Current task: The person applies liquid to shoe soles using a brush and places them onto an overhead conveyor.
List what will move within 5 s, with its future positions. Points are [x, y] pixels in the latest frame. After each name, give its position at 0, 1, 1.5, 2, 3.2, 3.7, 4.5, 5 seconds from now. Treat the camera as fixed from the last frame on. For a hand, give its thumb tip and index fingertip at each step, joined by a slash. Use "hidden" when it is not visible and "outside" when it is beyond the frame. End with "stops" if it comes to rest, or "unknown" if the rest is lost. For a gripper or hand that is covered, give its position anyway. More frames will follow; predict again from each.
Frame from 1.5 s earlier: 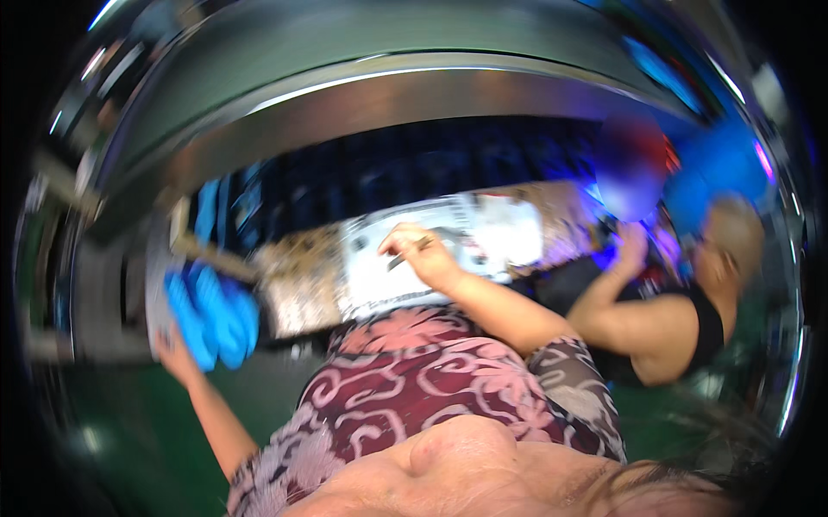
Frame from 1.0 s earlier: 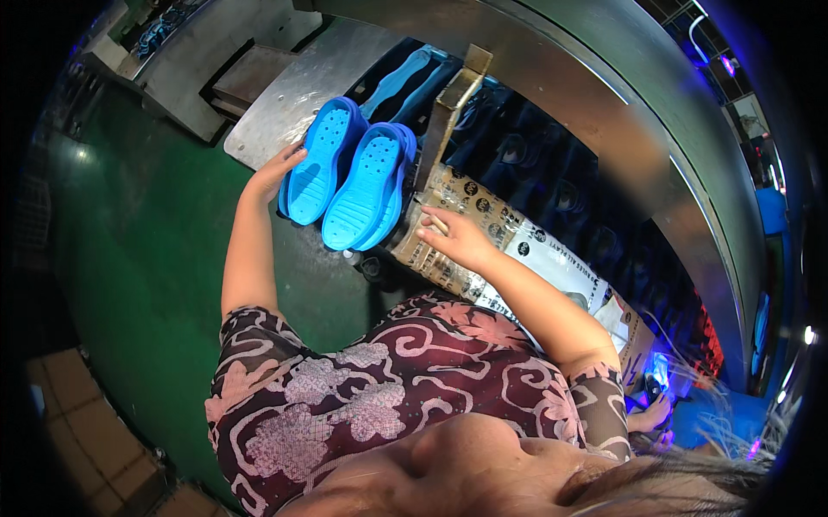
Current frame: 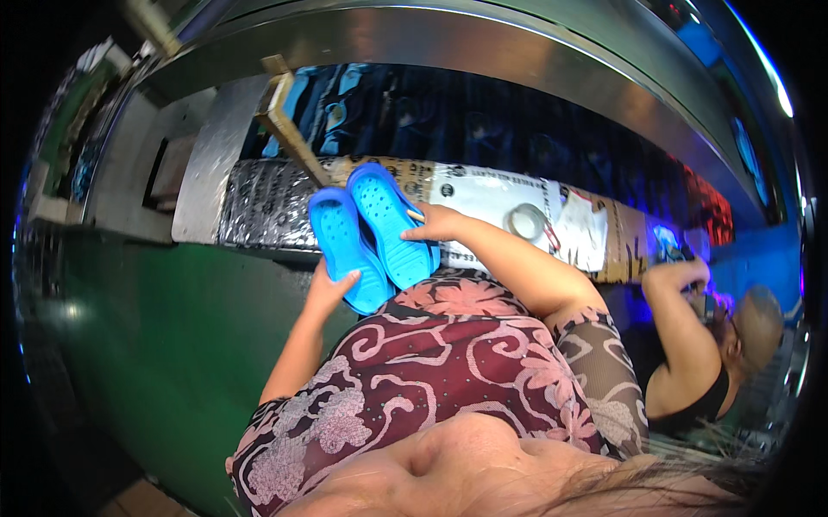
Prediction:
wooden-handled brush: [415, 216] [561, 242] [562, 239] [561, 242] [568, 237] [541, 255] [536, 254] [529, 258]
blue shoe sole: [391, 226] [383, 202] [380, 185] [425, 182] [418, 176] [466, 161] [472, 172] [468, 176]
blue shoe sole: [347, 252] [414, 201] stops
left hand: [357, 273]/[343, 250] [368, 256]/[352, 236] [403, 245]/[398, 227] [442, 238]/[434, 221] [443, 230]/[433, 213] [475, 219]/[466, 197] [474, 229]/[468, 207] [472, 232]/[467, 209]
right hand: [402, 241]/[412, 208] [574, 236]/[557, 235] [574, 226]/[552, 230] [572, 231]/[557, 234] [572, 226]/[558, 230] [544, 242]/[531, 245] [534, 241]/[526, 246] [525, 247]/[520, 252]

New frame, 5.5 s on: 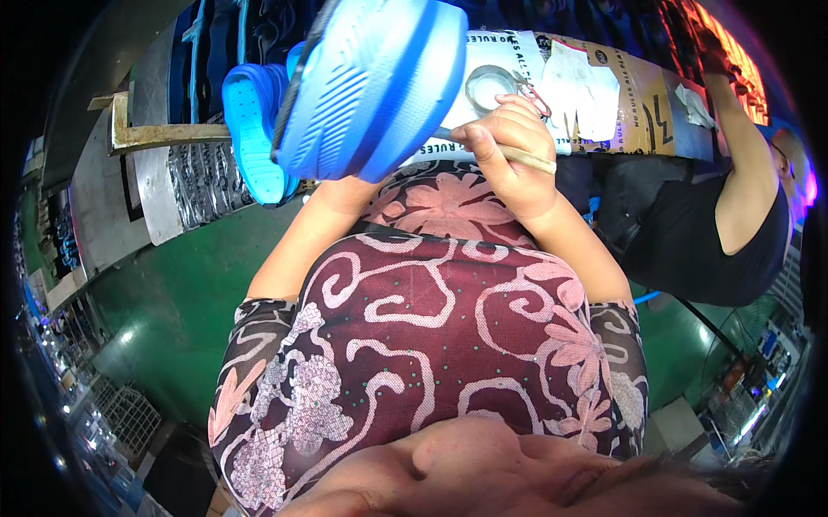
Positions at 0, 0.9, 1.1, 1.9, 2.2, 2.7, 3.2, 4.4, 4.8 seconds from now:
wooden-handled brush: [494, 149] [553, 138] [563, 137] [502, 115] [519, 119] [500, 106] [464, 132] [449, 133] [451, 127]
blue shoe sole: [373, 88] [667, 33] hidden hidden hidden hidden hidden hidden hidden
blue shoe sole: [256, 136] [256, 136] [256, 136] [256, 136] [190, 156] [156, 144] [278, 31] [270, 50] [264, 54]
left hand: [417, 123]/[411, 85] [635, 48]/[622, 16] unknown
right hand: [466, 131]/[471, 136] [568, 123]/[543, 129] [574, 119]/[547, 123] [505, 95]/[483, 106] [527, 98]/[504, 110] [510, 80]/[486, 97] [448, 105]/[441, 122] [431, 115]/[429, 128] [438, 102]/[433, 117]

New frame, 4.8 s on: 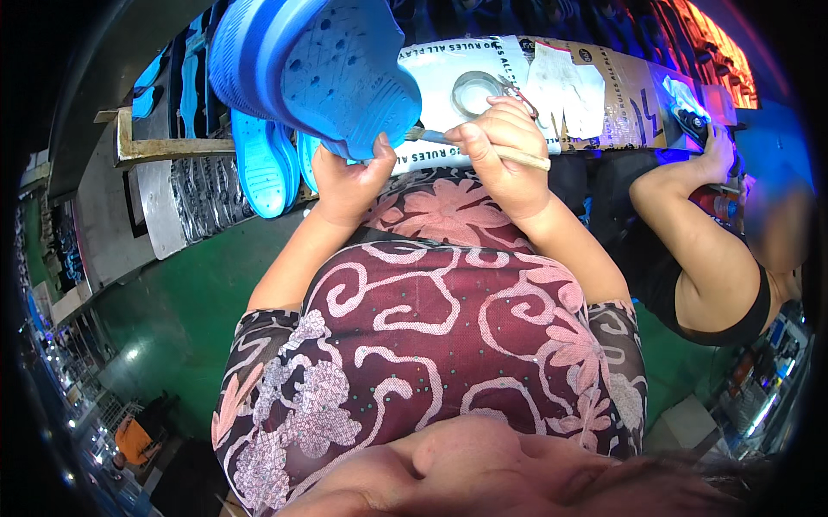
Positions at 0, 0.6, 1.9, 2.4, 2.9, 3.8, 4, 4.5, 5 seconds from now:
wooden-handled brush: [477, 147] [490, 144] [527, 140] [515, 133] [510, 134] [468, 141] [465, 140] [461, 136] [466, 149]
blue shoe sole: [326, 71] [323, 88] hidden hidden hidden hidden hidden hidden hidden
blue shoe sole: [308, 158] [308, 158] [308, 158] [308, 158] [270, 135] [306, 56] [302, 55] [304, 62] [283, 72]
left hand: [383, 138]/[371, 118] [384, 133]/[372, 101] [361, 62]/[365, 22] [287, 166]/[283, 161] [291, 156]/[290, 149] [373, 133]/[348, 93] [370, 133]/[345, 92] [370, 141]/[349, 101] [369, 139]/[346, 108]
right hand: [468, 126]/[462, 138] [479, 120]/[475, 133] [534, 120]/[510, 129] [524, 113]/[505, 127] [518, 112]/[500, 125] [447, 120]/[452, 137] [447, 123]/[456, 138] [436, 120]/[446, 135] [447, 129]/[447, 143]

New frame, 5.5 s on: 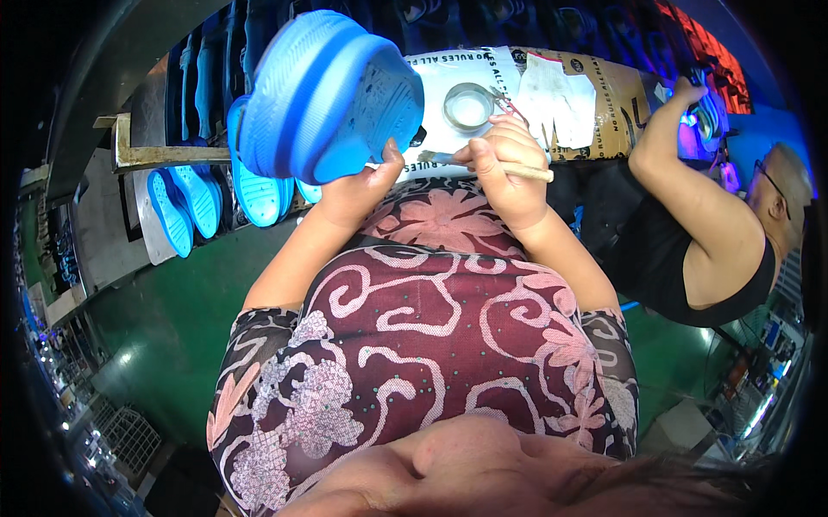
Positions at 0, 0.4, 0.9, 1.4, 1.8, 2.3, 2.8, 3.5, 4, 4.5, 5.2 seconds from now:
wooden-handled brush: [486, 165] [484, 154] [562, 169] [539, 162] [514, 157] [536, 128] [483, 105] [520, 108] [469, 139] [478, 140] [467, 151]
blue shoe sole: [334, 100] [361, 116] [744, 120] hidden hidden hidden hidden hidden hidden hidden hidden
blue shoe sole: [256, 184] [256, 184] [256, 184] [256, 184] [233, 166] [246, 164] [243, 169] [252, 107] [337, 60] [353, 69] [357, 75]
left hand: [394, 139]/[388, 113] [397, 140]/[403, 101] [443, 160]/[447, 86] unknown
right hand: [474, 141]/[469, 156] [470, 136]/[468, 150] [547, 143]/[527, 152] [551, 140]/[528, 150] [518, 138]/[496, 148] [541, 109]/[520, 120] [466, 96]/[474, 103] [520, 90]/[507, 99] [453, 116]/[446, 130] [457, 123]/[458, 135] [446, 138]/[446, 146]

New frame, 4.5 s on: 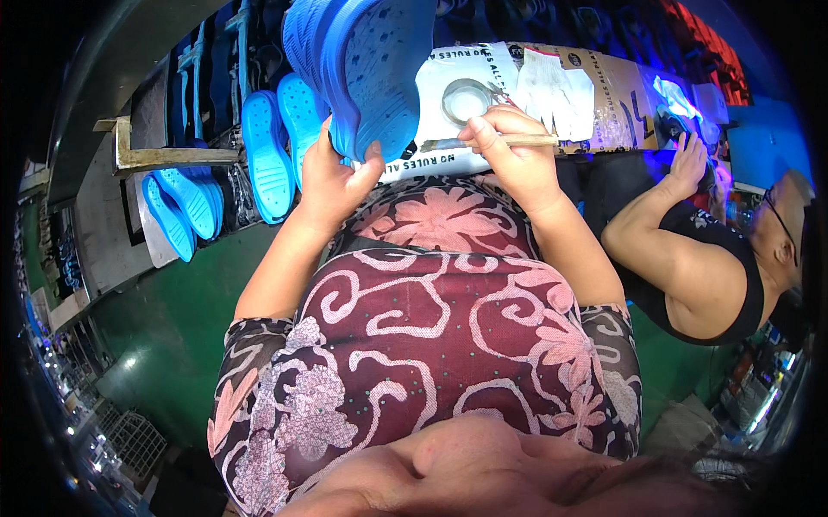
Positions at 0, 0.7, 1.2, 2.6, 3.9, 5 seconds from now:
wooden-handled brush: [489, 142] [478, 153] [476, 152] [551, 160] [519, 140] [467, 151]
blue shoe sole: [366, 71] [372, 80] [378, 90] hidden hidden hidden
blue shoe sole: [301, 125] [301, 125] [301, 125] hidden [300, 134] [342, 63]
left hand: [374, 150]/[355, 109] [381, 154]/[363, 120] [383, 149]/[372, 127] outside [285, 155]/[269, 146] [375, 143]/[347, 107]
right hand: [469, 125]/[468, 137] [458, 140]/[457, 148] [458, 134]/[458, 146] [555, 138]/[534, 149] [522, 118]/[503, 133] [450, 133]/[451, 147]

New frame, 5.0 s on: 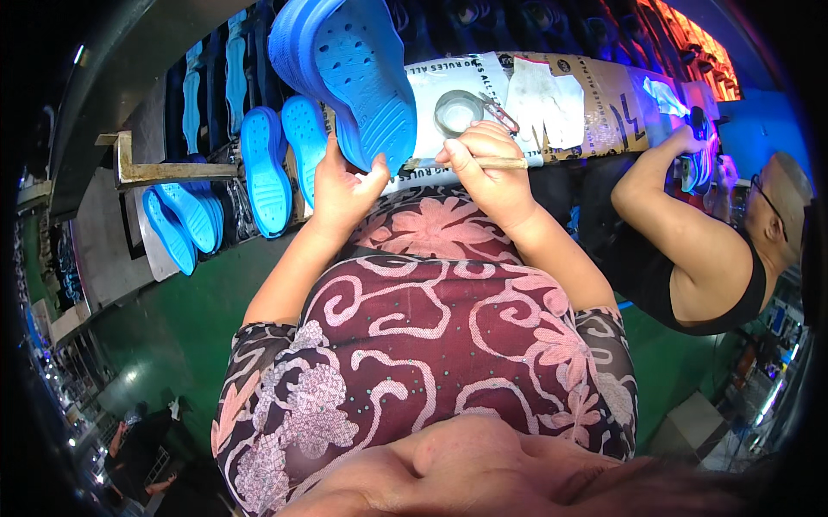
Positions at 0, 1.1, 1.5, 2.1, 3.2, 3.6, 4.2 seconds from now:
wooden-handled brush: [466, 163] [468, 175] [462, 176] [493, 167] [517, 160] [476, 154] [489, 151]
blue shoe sole: [353, 80] [343, 96] [328, 102] [334, 97] hidden hidden hidden
blue shoe sole: [265, 171] [265, 171] [265, 171] [265, 171] [265, 171] [242, 179] [259, 163]
left hand: [381, 155]/[356, 121] [381, 165]/[360, 136] [381, 157]/[371, 135] [381, 147]/[375, 122] [333, 37]/[337, 23] [241, 212]/[222, 197] [256, 194]/[268, 184]
right hand: [450, 146]/[451, 159] [450, 158]/[449, 168] [444, 161]/[445, 174] [474, 146]/[475, 161] [521, 140]/[500, 152] [473, 132]/[456, 151] [490, 129]/[474, 148]

